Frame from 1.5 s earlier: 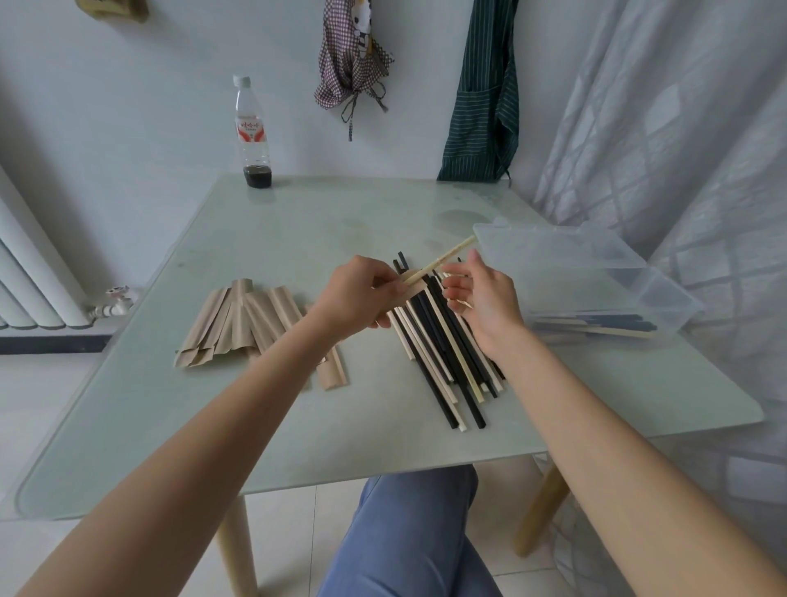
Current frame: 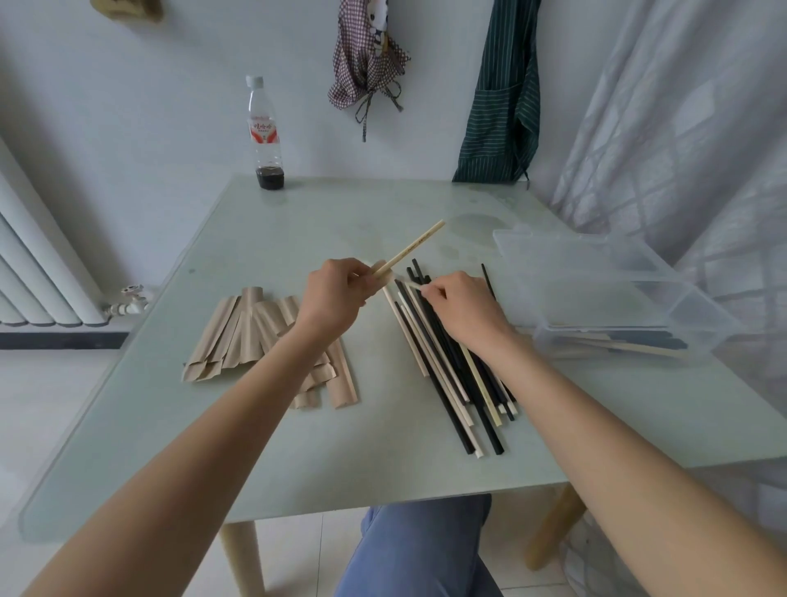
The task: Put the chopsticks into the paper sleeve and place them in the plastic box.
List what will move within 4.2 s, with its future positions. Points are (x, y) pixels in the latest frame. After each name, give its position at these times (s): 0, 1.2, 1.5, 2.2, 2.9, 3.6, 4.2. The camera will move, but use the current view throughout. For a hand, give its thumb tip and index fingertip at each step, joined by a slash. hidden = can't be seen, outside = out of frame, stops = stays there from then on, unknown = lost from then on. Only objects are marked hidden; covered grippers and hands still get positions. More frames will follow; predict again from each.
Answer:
light wooden chopstick: (387, 265) (402, 299) (400, 296) (427, 297) (468, 298) (536, 285) (605, 286)
light wooden chopstick: (445, 335) (483, 300) (476, 305) (491, 285) (496, 301) (540, 292) (606, 294)
brown paper sleeve: (373, 275) (380, 306) (378, 306) (404, 309) (441, 309) (507, 294) (552, 289)
left hand: (387, 269)/(374, 280) (372, 305)/(375, 309) (371, 304)/(375, 305) (395, 313)/(398, 318) (435, 307)/(438, 306) (502, 292)/(502, 294) (611, 290)/(594, 288)
right hand: (429, 281)/(430, 309) (448, 297)/(439, 292) (439, 296)/(447, 302) (458, 294)/(453, 297) (484, 303)/(483, 307) (565, 284)/(564, 288) (631, 283)/(639, 269)

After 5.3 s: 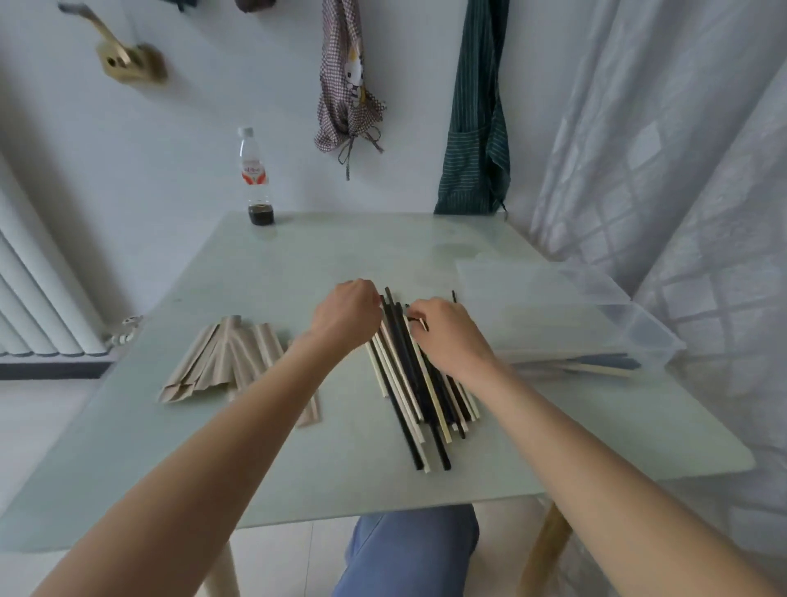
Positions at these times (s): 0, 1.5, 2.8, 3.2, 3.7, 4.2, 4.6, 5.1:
light wooden chopstick: hidden (343, 342) (364, 334) (390, 313) (424, 333) (434, 329) stops
brown paper sleeve: (309, 401) (304, 387) (313, 357) (334, 325) (323, 324) (322, 334) (322, 341) (321, 353)
left hand: (365, 303)/(371, 303) (323, 363)/(288, 343) (336, 322)/(335, 327) (340, 316)/(341, 328) (331, 334)/(327, 324) (328, 332)/(333, 339) (327, 329)/(338, 345) (339, 344)/(345, 349)
right hand: (414, 317)/(403, 309) (349, 355)/(342, 361) (377, 347)/(369, 351) (402, 322)/(382, 323) (419, 325)/(412, 339) (431, 319)/(425, 336) (428, 321)/(422, 337) (419, 317)/(416, 329)

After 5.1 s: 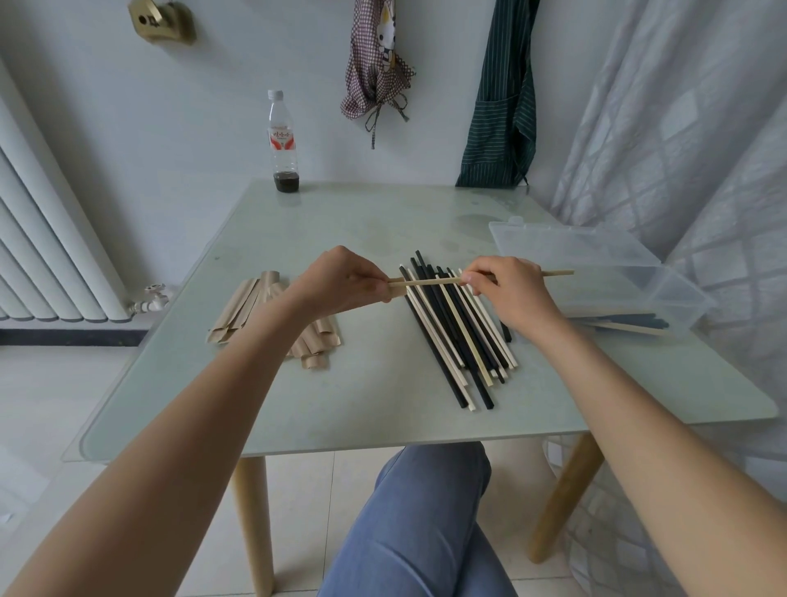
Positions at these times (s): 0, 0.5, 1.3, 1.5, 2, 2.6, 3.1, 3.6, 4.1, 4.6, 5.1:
light wooden chopstick: (473, 278) (466, 275) (455, 281) (451, 279) (468, 273) (511, 265) (593, 266) (605, 268) (580, 257) (569, 254) (594, 243)
brown paper sleeve: (379, 291) (375, 294) (382, 291) (386, 288) (413, 282) (459, 271) (553, 264) (573, 259) (548, 243) (543, 232) (581, 194)
light wooden chopstick: hidden hidden hidden hidden hidden hidden hidden hidden hidden (468, 309) (490, 290)
left hand: (387, 290)/(391, 296) (385, 284)/(393, 280) (408, 282)/(413, 280) (412, 275)/(418, 274) (444, 270)/(448, 270) (492, 263)/(497, 261) (619, 269)/(594, 262) (570, 225)/(564, 221) (452, 293)/(454, 292) (472, 251)/(471, 266) (557, 250)/(553, 262)
right hand: (464, 265)/(459, 279) (460, 264)/(454, 271) (463, 265)/(459, 279) (467, 270)/(463, 274) (498, 266)/(500, 271) (543, 259)/(541, 261) (615, 273)/(605, 264) (620, 272)/(614, 275) (600, 266)/(594, 266) (594, 267)/(579, 267) (597, 248)/(584, 249)

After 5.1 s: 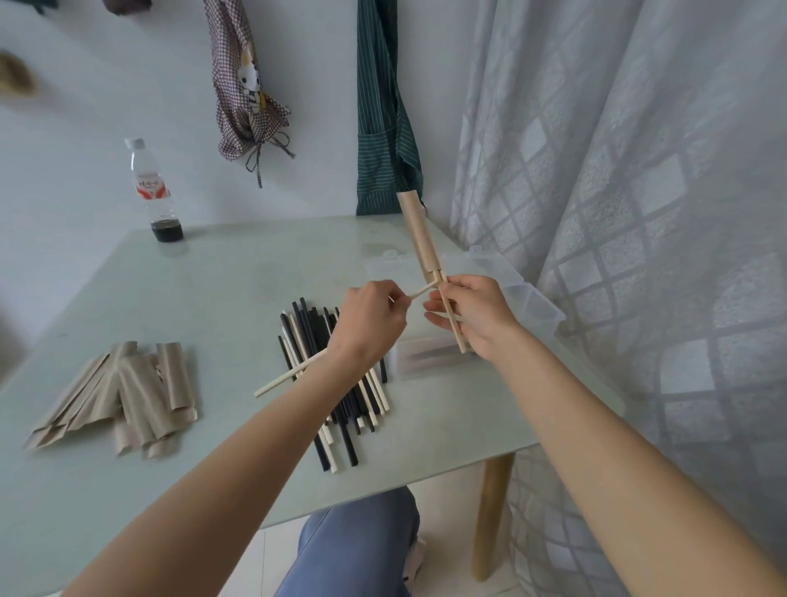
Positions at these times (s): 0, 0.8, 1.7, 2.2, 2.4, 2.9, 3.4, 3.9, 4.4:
light wooden chopstick: (439, 281) (436, 278) (438, 277) (433, 289) (436, 290) (443, 285) (450, 286) (459, 278) (477, 268)
brown paper sleeve: (419, 235) (439, 230) (447, 230) (451, 243) (452, 245) (466, 244) (475, 247) (486, 241) (501, 227)
light wooden chopstick: (344, 341) (392, 357) (406, 355) (390, 360) (396, 362) (407, 336) (426, 317) (452, 282) (473, 270)
left hand: (402, 293)/(404, 303) (427, 293)/(417, 295) (431, 305)/(422, 307) (427, 308)/(429, 299) (433, 310)/(422, 296) (421, 311)/(418, 320) (425, 313)/(425, 313) (425, 309)/(425, 315) (445, 281)/(449, 287)
right hand: (443, 285)/(430, 287) (434, 285)/(426, 285) (433, 292)/(427, 290) (427, 294)/(428, 292) (433, 279)/(430, 294) (441, 273)/(434, 283) (452, 272)/(443, 281) (459, 268)/(455, 274) (476, 259)/(472, 264)

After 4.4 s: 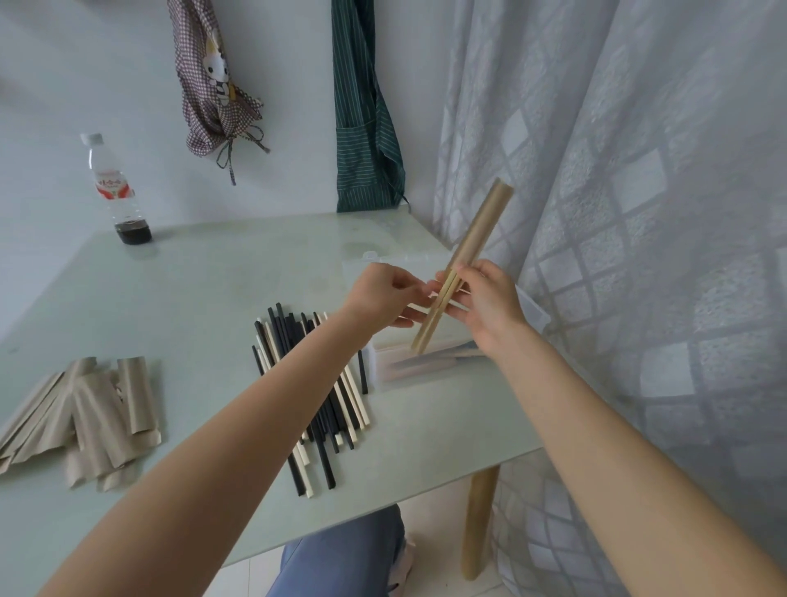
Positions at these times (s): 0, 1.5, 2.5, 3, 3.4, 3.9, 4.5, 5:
brown paper sleeve: (138, 394) (138, 394) (179, 384) (134, 348) (114, 330) (115, 316) (114, 309) (108, 323)
black chopstick: hidden hidden (280, 420) (231, 371) (263, 362) (246, 356) (216, 342) (185, 337)
left hand: (424, 287)/(428, 293) (237, 318)/(252, 302) (147, 382)/(163, 365) (139, 356)/(153, 344) (118, 333)/(148, 326) (161, 331)/(161, 338) (156, 317)/(171, 322) (161, 335)/(154, 343)
right hand: (456, 263)/(451, 268) (297, 328)/(285, 327) (264, 392)/(264, 380) (212, 365)/(206, 369) (220, 354)/(218, 361) (208, 348)/(204, 357) (217, 342)/(216, 353) (227, 341)/(227, 346)

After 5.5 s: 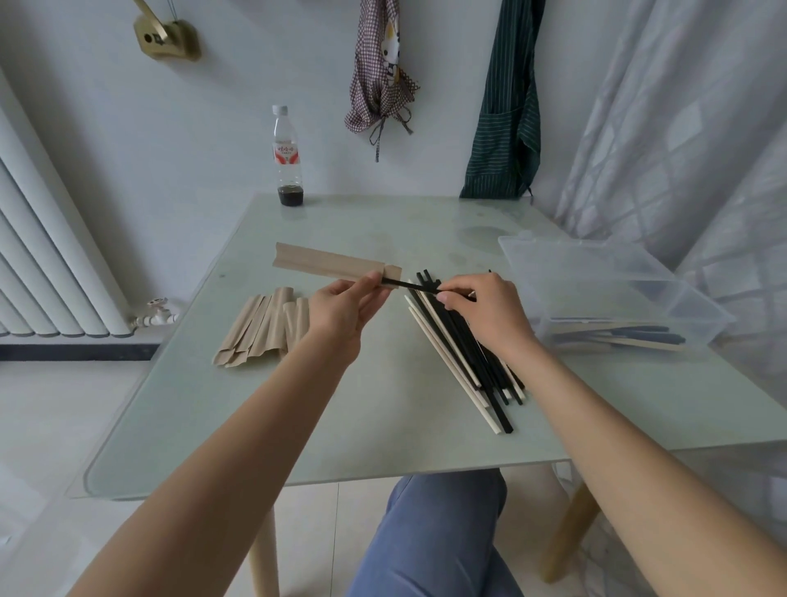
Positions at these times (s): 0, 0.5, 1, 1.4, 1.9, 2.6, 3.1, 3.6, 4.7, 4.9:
brown paper sleeve: (337, 265) (327, 287) (324, 276) (354, 271) (354, 271) (343, 270) (340, 270) (328, 269) (482, 237) (549, 244)
black chopstick: (386, 281) (369, 292) (365, 298) (386, 304) (393, 297) (387, 286) (385, 281) (380, 277) (524, 266) (590, 269)
black chopstick: hidden (470, 347) (450, 295) (512, 254) (515, 268) (491, 285) (451, 285) (414, 276) (527, 263) (593, 266)
left hand: (379, 275)/(376, 280) (367, 287)/(372, 291) (359, 290)/(361, 293) (384, 295)/(393, 302) (392, 291)/(398, 295) (376, 277)/(389, 286) (381, 274)/(389, 278) (372, 269)/(375, 273) (521, 254)/(526, 262) (600, 258)/(604, 292)
right hand: (440, 290)/(433, 289) (451, 337)/(471, 343) (446, 313)/(449, 324) (419, 289)/(421, 290) (417, 284)/(423, 284) (437, 278)/(445, 283) (444, 276)/(455, 287) (463, 271)/(460, 279) (552, 275)/(540, 262) (622, 277)/(608, 273)

